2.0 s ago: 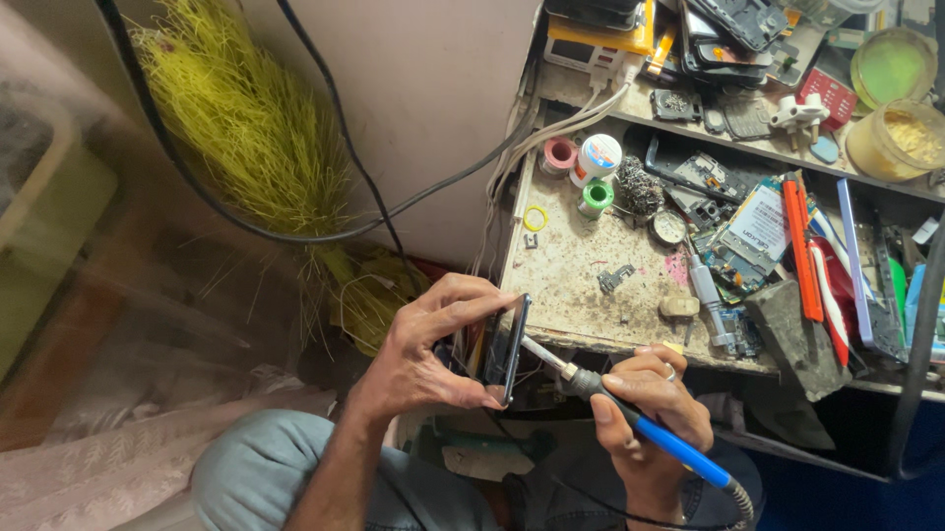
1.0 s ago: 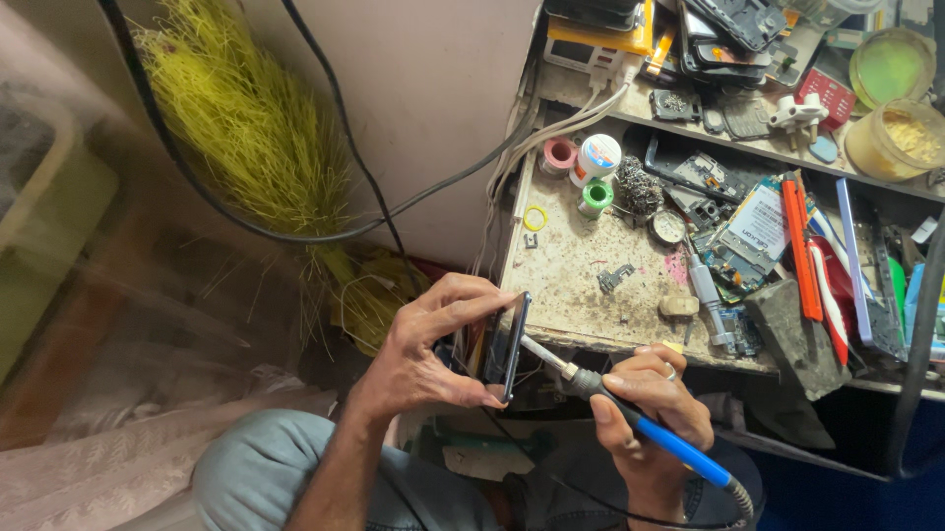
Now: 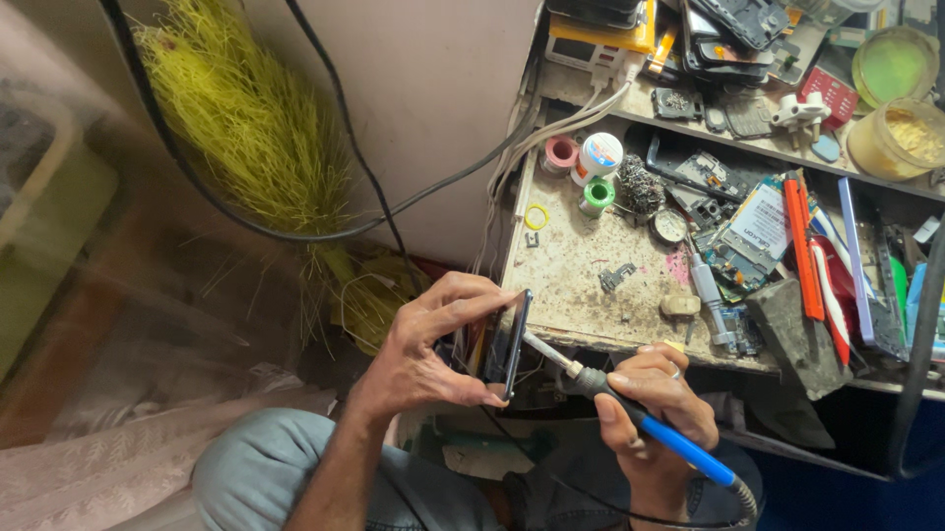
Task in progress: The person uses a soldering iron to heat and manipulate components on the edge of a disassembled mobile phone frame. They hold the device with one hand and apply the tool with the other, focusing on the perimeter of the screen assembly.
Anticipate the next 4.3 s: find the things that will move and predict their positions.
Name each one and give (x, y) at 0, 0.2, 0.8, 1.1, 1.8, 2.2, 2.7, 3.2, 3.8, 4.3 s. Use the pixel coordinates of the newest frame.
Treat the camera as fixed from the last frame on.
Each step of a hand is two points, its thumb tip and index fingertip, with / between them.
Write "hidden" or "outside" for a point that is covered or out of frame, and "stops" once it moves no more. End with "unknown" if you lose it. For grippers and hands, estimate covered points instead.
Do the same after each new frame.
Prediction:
black phone screen frame: (512, 345) (513, 345) (511, 344) (512, 343) (512, 343) (511, 342) (509, 349) (498, 381) (503, 361) (502, 361)

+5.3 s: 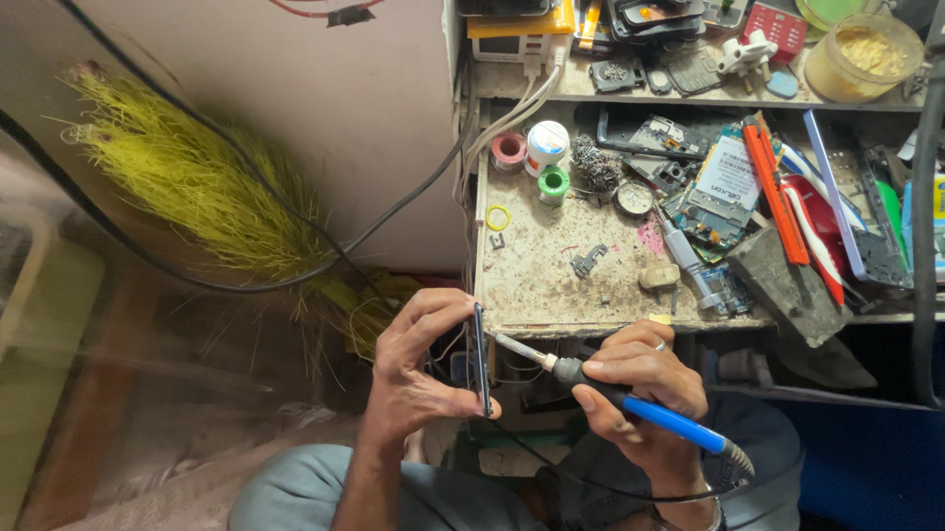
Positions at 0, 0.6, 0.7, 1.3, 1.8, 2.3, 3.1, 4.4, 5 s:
left hand: (501, 418)/(472, 306) (505, 410)/(472, 304) (508, 408)/(472, 304) (505, 410)/(472, 304) (505, 408)/(469, 303) (504, 410)/(471, 305) (504, 414)/(471, 306) (538, 382)/(465, 309) (541, 379)/(468, 312)

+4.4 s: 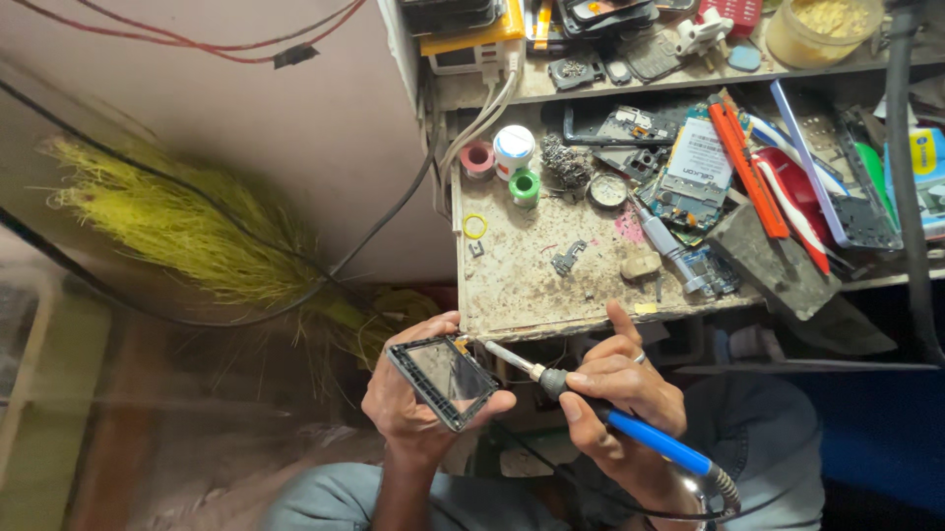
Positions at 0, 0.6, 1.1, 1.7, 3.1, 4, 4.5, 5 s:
black phone screen frame: (443, 381) (451, 382) (451, 383) (452, 384) (452, 384) (463, 392) stops
right hand: (567, 391)/(579, 381) (557, 393)/(571, 384) (561, 392)/(572, 383) (562, 393)/(573, 384) (560, 396)/(573, 384) (568, 396)/(601, 387) stops

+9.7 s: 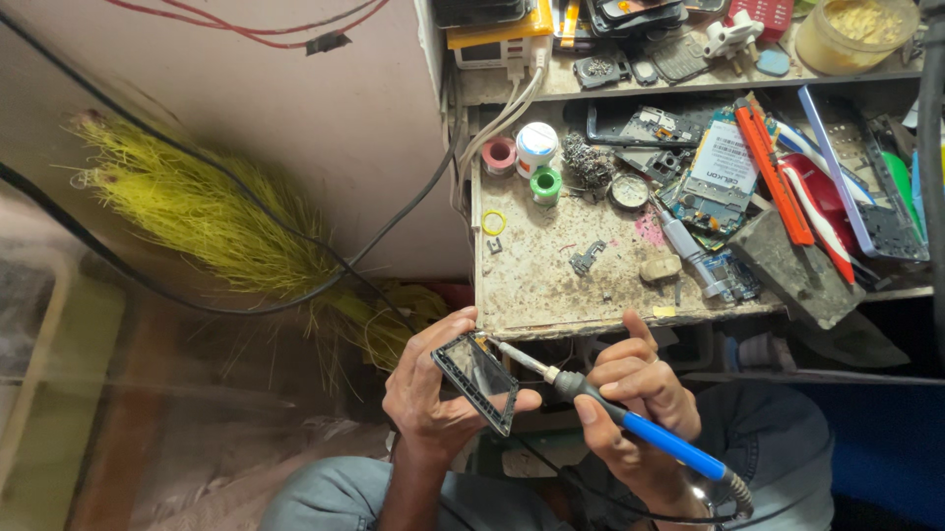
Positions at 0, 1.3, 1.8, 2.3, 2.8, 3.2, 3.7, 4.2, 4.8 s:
blue-handled soldering iron: (611, 412) (638, 415) (621, 410) (617, 407) (614, 409) (613, 408) (620, 410) stops
right hand: (582, 394)/(616, 389) (611, 389)/(618, 388) (595, 385)/(600, 383) stops

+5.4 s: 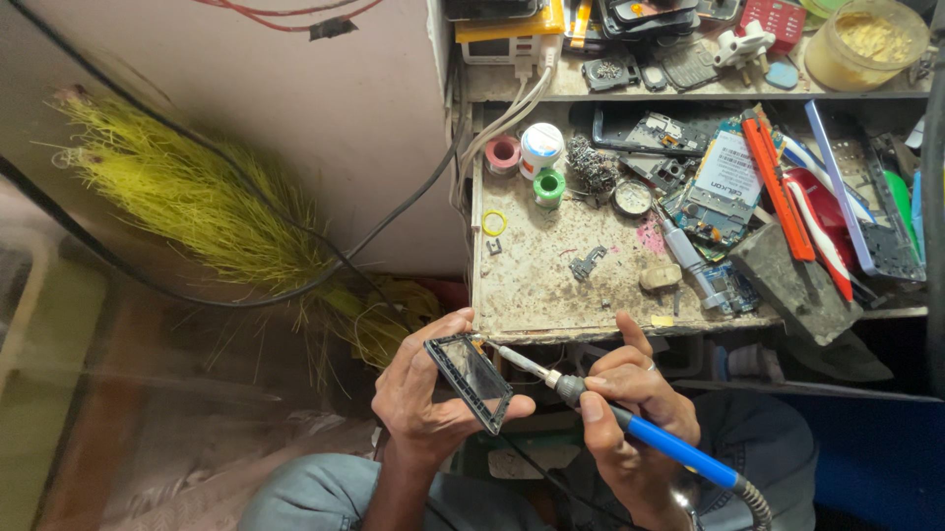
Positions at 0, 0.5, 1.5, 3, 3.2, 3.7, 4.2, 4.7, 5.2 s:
black phone screen frame: (470, 382) (470, 382) (463, 345) (462, 349) (477, 348) (505, 296) (509, 293) (512, 289) (528, 292)
blue-handled soldering iron: (617, 417) (610, 414) (650, 400) (660, 392) (587, 352) (605, 322) (606, 324) (606, 316) (612, 328)
left hand: (538, 398)/(457, 325) (537, 397)/(458, 326) (516, 395)/(458, 316) (453, 405)/(483, 364) (458, 398)/(490, 385) (514, 399)/(514, 372) (508, 384)/(518, 372) (505, 385)/(509, 382) (492, 378)/(493, 373)
right hand: (587, 391)/(598, 386) (583, 388)/(591, 383) (616, 380)/(637, 367) (635, 404)/(638, 336) (537, 368)/(559, 316) (549, 333)/(594, 296) (550, 330)/(592, 298) (554, 321)/(598, 285) (557, 333)/(607, 294)

